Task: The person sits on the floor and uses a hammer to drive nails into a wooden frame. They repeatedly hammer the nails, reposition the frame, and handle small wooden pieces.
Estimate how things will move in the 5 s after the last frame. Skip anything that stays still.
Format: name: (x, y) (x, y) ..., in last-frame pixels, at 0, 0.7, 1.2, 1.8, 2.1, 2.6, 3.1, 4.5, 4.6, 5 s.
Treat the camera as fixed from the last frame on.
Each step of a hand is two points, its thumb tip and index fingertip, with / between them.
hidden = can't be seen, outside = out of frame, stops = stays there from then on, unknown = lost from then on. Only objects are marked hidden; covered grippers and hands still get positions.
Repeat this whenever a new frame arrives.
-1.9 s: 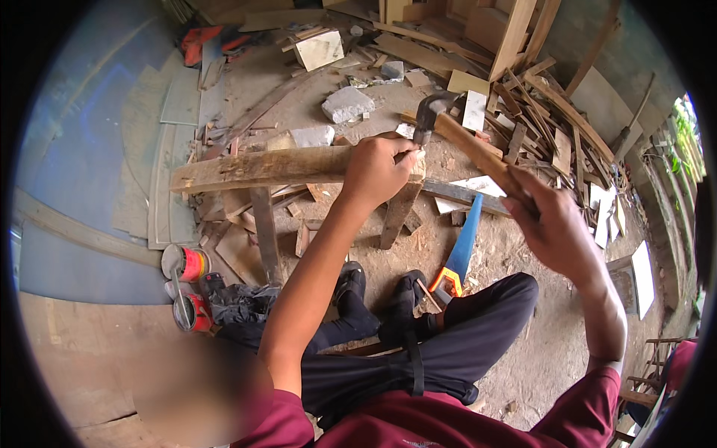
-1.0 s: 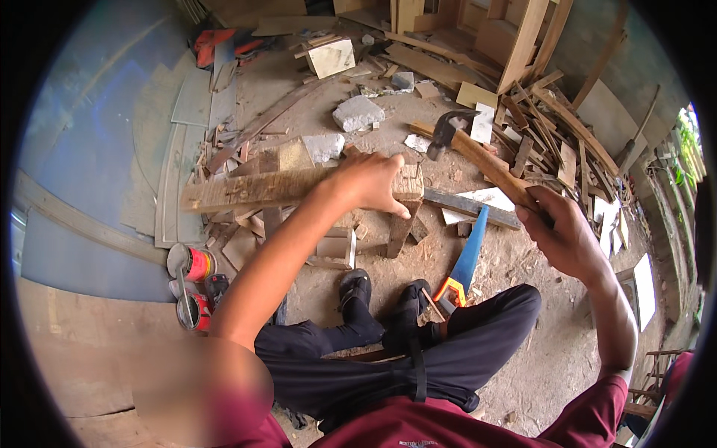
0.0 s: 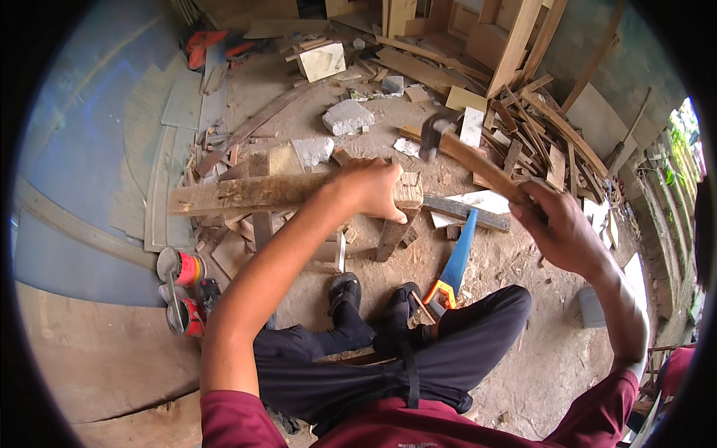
claw hammer with wooden handle: (476, 164) (487, 141) (483, 149) (499, 137) (504, 141) (476, 221) (465, 188) (463, 186) (473, 175) (463, 193)
right hand: (520, 210)/(529, 208) (515, 211)/(523, 209) (518, 203)/(526, 202) (528, 210)/(531, 213) (525, 210)/(534, 219) (508, 254)/(514, 251) (497, 237)/(503, 238) (508, 221)/(511, 239) (516, 218)/(521, 243) (503, 229)/(512, 253)

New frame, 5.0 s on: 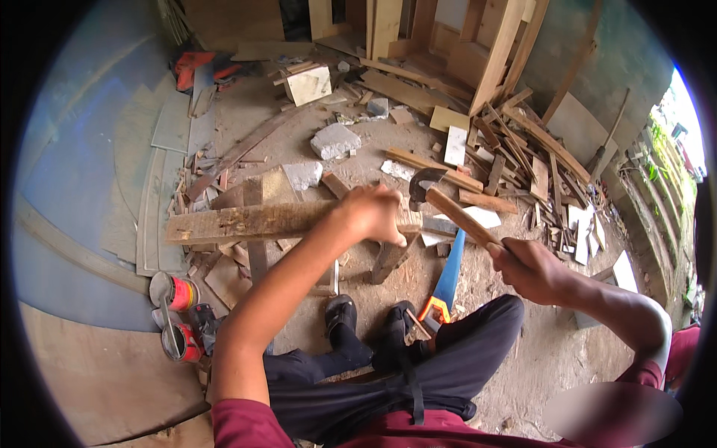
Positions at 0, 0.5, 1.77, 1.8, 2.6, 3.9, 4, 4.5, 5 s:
claw hammer with wooden handle: (457, 214) (470, 222) (458, 240) (460, 238) (466, 235) (409, 291) stops
wooden frame (long beam with attached leg): (294, 218) (290, 229) (294, 237) (293, 236) (299, 230) (244, 264) (241, 264) (279, 250) (306, 261)
left hand: (398, 244)/(381, 208) (393, 249)/(377, 211) (396, 257)/(378, 221) (396, 256)/(378, 220) (404, 256)/(386, 219) (344, 218)/(315, 186) (353, 216)/(323, 181) (270, 250)/(262, 247) (298, 196)/(310, 214)
right hand: (494, 243)/(503, 264) (503, 244)/(505, 270) (487, 277)/(502, 292) (490, 273)/(503, 289) (498, 259)/(501, 276) (397, 286)/(414, 264) (377, 272)/(398, 242) (363, 224)/(380, 212) (369, 173)/(370, 174)

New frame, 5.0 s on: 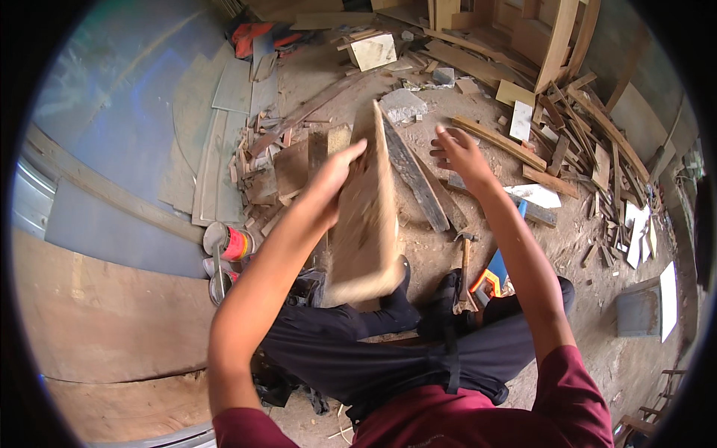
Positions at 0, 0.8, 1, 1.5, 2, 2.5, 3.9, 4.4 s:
wooden frame (long beam with attached leg): (367, 207) (493, 104) (506, 110) (474, 122) (487, 112) (480, 117) (523, 152) (506, 150)
short dark wooden post: (318, 159) (318, 159) (318, 159) (329, 168) (317, 173) (325, 190) (473, 224) (503, 207)
left hand: (364, 142)/(375, 161) (430, 104)/(434, 122) (369, 128)/(373, 139) (328, 174)/(317, 171) (327, 156)/(298, 149) (338, 179)/(323, 164) (473, 252)/(469, 196) (457, 171)/(477, 167)
right hand: (435, 129)/(436, 132) (535, 92)/(558, 84) (590, 113)/(592, 96) (591, 102)/(578, 93) (601, 108)/(600, 98) (603, 105)/(598, 95) (637, 205)/(618, 191) (606, 184)/(596, 164)

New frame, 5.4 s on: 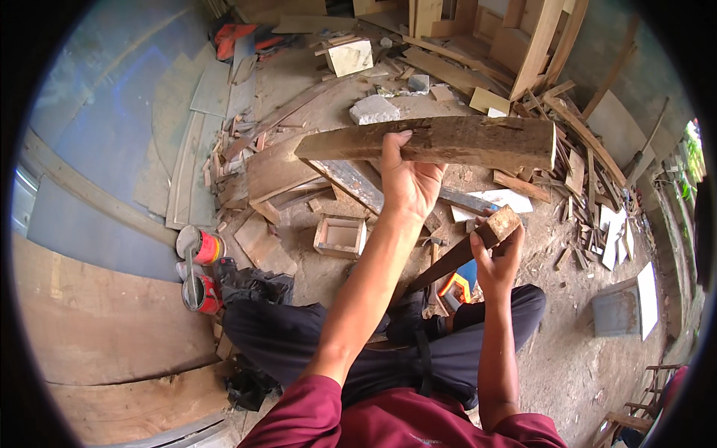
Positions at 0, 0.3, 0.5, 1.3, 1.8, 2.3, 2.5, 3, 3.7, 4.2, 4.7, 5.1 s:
claw hammer with wooden handle: (434, 258) (434, 258) (434, 258) (434, 258) (434, 258) (434, 258) (434, 258) (434, 258) (434, 258) (434, 258) (431, 267) (415, 257)
wooden frame (long beam with attached leg): (426, 140) (415, 136) (390, 132) (379, 123) (369, 127) (384, 136) (386, 137) (381, 132) (385, 132) (386, 138) stops
short dark wooden post: (459, 253) (457, 260) (456, 251) (435, 230) (423, 228) (416, 245) (418, 245) (417, 243) (420, 241) (428, 238) stops
left hand: (403, 132)/(425, 118) (403, 120)/(415, 117) (377, 118)/(392, 111) (369, 108)/(387, 104) (373, 117)/(384, 121) (395, 131)/(401, 131) (397, 133)/(404, 134) (416, 156)/(436, 168) (403, 161)/(441, 170) (368, 184)/(409, 180) (357, 261)/(360, 261) (387, 270)/(381, 263)
right hand: (470, 239)/(501, 213) (469, 243)/(501, 218) (460, 239)/(495, 211) (421, 223)/(459, 192) (412, 220)/(449, 194) (412, 220)/(448, 195) (415, 223)/(451, 198) (416, 220)/(453, 194) (421, 212)/(467, 186) (493, 201)/(491, 186) (432, 281)/(446, 280) (432, 278)/(449, 270)

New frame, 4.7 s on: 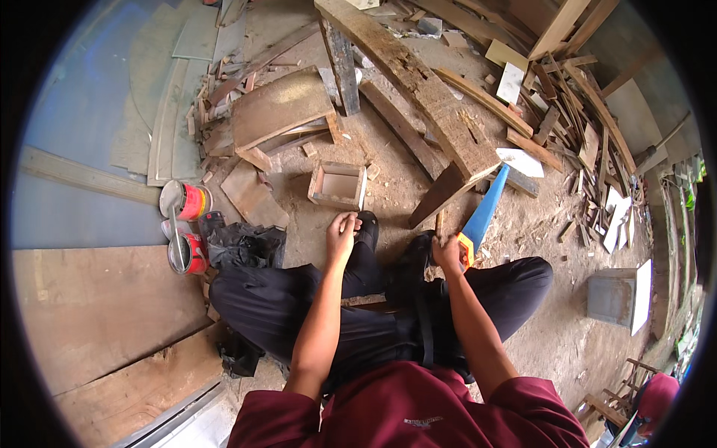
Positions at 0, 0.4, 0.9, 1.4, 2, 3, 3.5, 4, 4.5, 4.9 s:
wooden frame (long beam with attached leg): (414, 84) (414, 84) (414, 84) (408, 76) (397, 72) (411, 74) (405, 69) (405, 73) (398, 61) (398, 61)
short dark wooden post: (439, 194) (439, 194) (444, 203) (442, 192) (445, 188) (441, 183) (459, 179) (455, 181) (437, 195) (437, 195)
left hand: (356, 214)/(359, 213) (389, 224)/(383, 215) (464, 141)/(465, 93) (496, 144)/(481, 136) (484, 140)/(484, 132) (424, 132)/(439, 134) (463, 131)/(459, 118) (453, 127)/(453, 129) (408, 179)/(409, 172) (358, 226)/(358, 225)
right hand: (435, 236)/(449, 236) (435, 233)/(452, 225) (417, 226)/(438, 206) (411, 219)/(429, 204) (415, 216)/(447, 186) (495, 152)/(486, 141) (490, 156)/(482, 144) (491, 154)/(483, 143) (492, 195)/(484, 181) (429, 232)/(444, 226)

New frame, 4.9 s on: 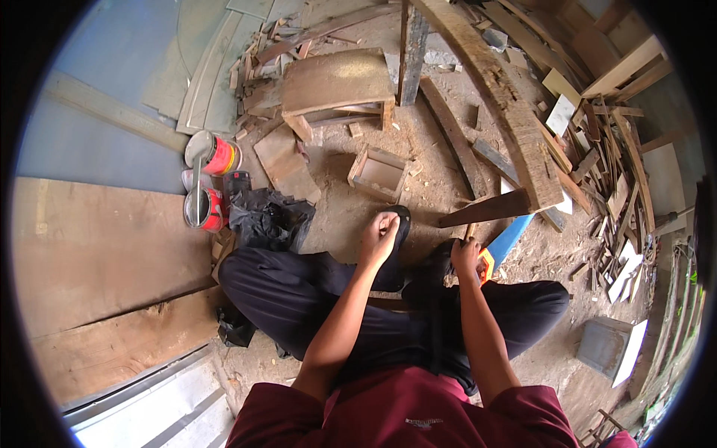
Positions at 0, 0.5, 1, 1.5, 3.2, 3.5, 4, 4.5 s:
claw hammer with wooden handle: (469, 233) (477, 231) (404, 294) (387, 276) (377, 292) (369, 278) stops
left hand: (394, 219)/(393, 217) (350, 236)/(351, 234) (275, 216)/(276, 215) (276, 213)/(268, 212) (263, 200)/(260, 201) (285, 223)/(275, 218) (276, 243)/(265, 238) (272, 225)/(270, 222)
right hand: (455, 240)/(470, 238) (472, 228)/(469, 234) (418, 290)/(420, 297) (396, 293)/(400, 296) (385, 302)/(391, 305) (385, 289)/(391, 293) (388, 282)/(392, 287) (389, 283)/(393, 287)

